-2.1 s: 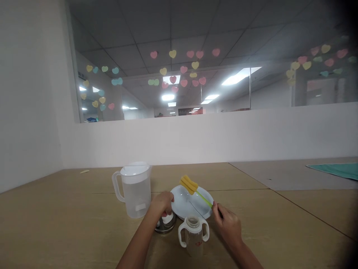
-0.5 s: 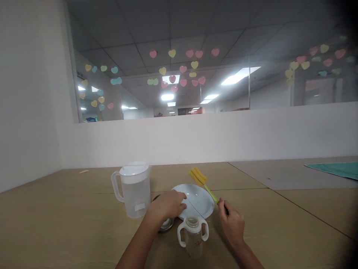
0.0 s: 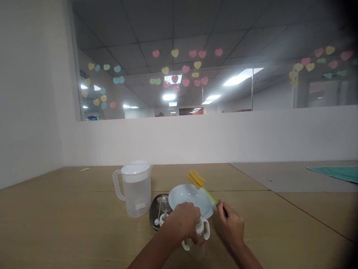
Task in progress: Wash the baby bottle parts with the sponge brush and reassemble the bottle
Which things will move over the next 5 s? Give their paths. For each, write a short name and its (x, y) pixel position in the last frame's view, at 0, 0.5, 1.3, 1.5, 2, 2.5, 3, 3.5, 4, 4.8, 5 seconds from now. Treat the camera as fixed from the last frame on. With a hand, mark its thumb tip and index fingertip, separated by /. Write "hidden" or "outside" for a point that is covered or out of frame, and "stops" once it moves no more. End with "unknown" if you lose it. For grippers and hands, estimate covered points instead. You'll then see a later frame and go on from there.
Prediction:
yellow sponge brush with green handle: (206, 192) (214, 188) (204, 195) (204, 195) (201, 199) (200, 198) (213, 191) (216, 207) (219, 216) stops
clear baby bottle with white handles: (196, 238) (205, 230) (175, 180) (175, 180) (173, 179) (178, 181) (173, 176) (207, 218) (202, 230) (197, 233) (198, 236)
left hand: (200, 246)/(197, 223) (211, 240)/(201, 221) (179, 186)/(183, 173) (177, 186)/(182, 174) (174, 184)/(184, 179) (186, 186)/(191, 184) (176, 182)/(182, 167) (220, 223)/(212, 188) (210, 237)/(217, 207) (207, 237)/(209, 209) (195, 205)/(193, 192)
right hand: (220, 202)/(218, 211) (226, 200)/(222, 207) (220, 205)/(220, 215) (219, 205)/(220, 216) (216, 207)/(218, 217) (215, 205)/(217, 214) (226, 200)/(223, 208) (221, 212)/(220, 216) (221, 200)/(220, 199) (204, 208)/(200, 215) (204, 208)/(196, 215)

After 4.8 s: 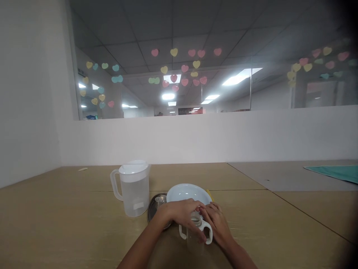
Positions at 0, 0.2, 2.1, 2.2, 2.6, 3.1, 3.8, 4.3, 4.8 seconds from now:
clear bottle nipple with weighted straw: (158, 205) hidden hidden hidden (181, 186) (193, 193) (190, 182) (192, 186) (196, 189)
thin wire straw brush: hidden (197, 210) (208, 197) (208, 197) (208, 196) (210, 198) (212, 201) (210, 200) (207, 198)
left hand: (204, 236)/(206, 209) (192, 204)/(190, 191) unknown
right hand: (202, 207)/(198, 214) (201, 207)/(194, 214) (220, 195)/(222, 199) (217, 197)/(221, 198) (218, 197)/(220, 195) (226, 192)/(227, 197) (230, 193)/(234, 206) (225, 193)/(228, 199) (220, 193)/(218, 194)

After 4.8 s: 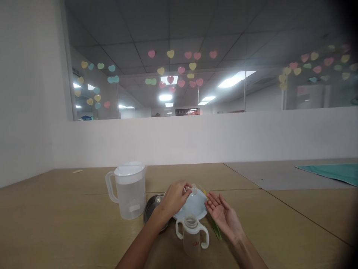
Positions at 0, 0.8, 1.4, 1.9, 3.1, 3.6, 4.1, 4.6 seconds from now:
clear bottle nipple with weighted straw: (192, 189) (200, 196) (199, 196) (201, 197) (200, 197) (202, 198) stops
left hand: (191, 189)/(193, 188) (197, 195)/(199, 195) (197, 193)/(200, 194) (197, 193)/(201, 195) (197, 193)/(200, 194) (200, 196)/(203, 197) (202, 198)/(205, 198) (203, 199)/(206, 198)
right hand: (215, 193)/(214, 194) (214, 196)/(212, 198) (210, 198)/(210, 201) (210, 197)/(210, 201) (209, 204)/(208, 200) (210, 202)/(211, 198) (212, 198)/(208, 195) (212, 194)/(217, 214)

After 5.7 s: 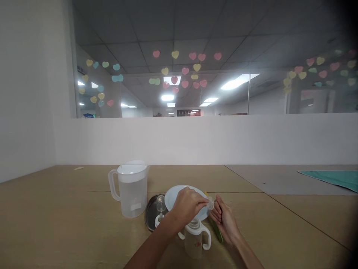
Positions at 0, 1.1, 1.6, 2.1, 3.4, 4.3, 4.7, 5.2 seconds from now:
clear bottle nipple with weighted straw: (209, 203) (205, 202) (204, 200) (202, 198) (194, 204) (191, 178) (208, 197) (207, 190)
thin wire straw brush: (213, 205) (207, 206) (209, 202) (208, 203) (209, 205) (203, 204) (207, 206) (207, 207)
left hand: (206, 203)/(209, 203) (199, 203)/(203, 205) (200, 200)/(203, 201) (198, 199)/(201, 200) (191, 202)/(193, 204) (191, 177)/(194, 178) (207, 197)/(211, 203) (206, 190)/(210, 194)
right hand: (215, 195)/(219, 213) (209, 198)/(211, 218) (211, 197)/(215, 213) (215, 196)/(218, 210) (225, 201)/(222, 215) (216, 201)/(214, 215) (213, 201)/(212, 214) (212, 202)/(210, 214)

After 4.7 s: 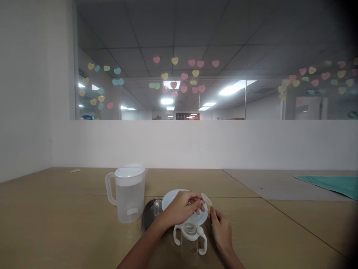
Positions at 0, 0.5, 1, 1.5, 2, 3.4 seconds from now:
clear bottle nipple with weighted straw: (205, 201) (204, 194) (203, 202) (201, 203) (190, 182) (199, 194)
left hand: (204, 201)/(207, 208) (203, 194)/(206, 198) (199, 201)/(201, 208) (200, 204)/(201, 210) (189, 181)/(191, 186) (200, 195)/(200, 201)
right hand: (210, 206)/(209, 219) (209, 207)/(207, 219) (208, 207)/(207, 219) (211, 207)/(210, 215) (196, 235)/(191, 222) (192, 219)/(196, 212)

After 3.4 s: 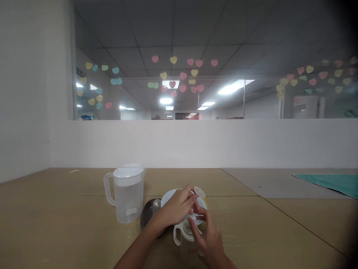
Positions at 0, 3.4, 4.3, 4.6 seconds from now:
white bottle collar ring: hidden (211, 223) (207, 217) (209, 216)
clear bottle nipple with weighted straw: (198, 194) (189, 224) stops
left hand: (199, 194)/(199, 200) (223, 240)/(218, 233) (196, 241)/(197, 218) (193, 229)/(196, 221)
right hand: (192, 219)/(195, 211) (213, 231)/(211, 225) (203, 214)/(205, 206) (205, 215)/(206, 203)

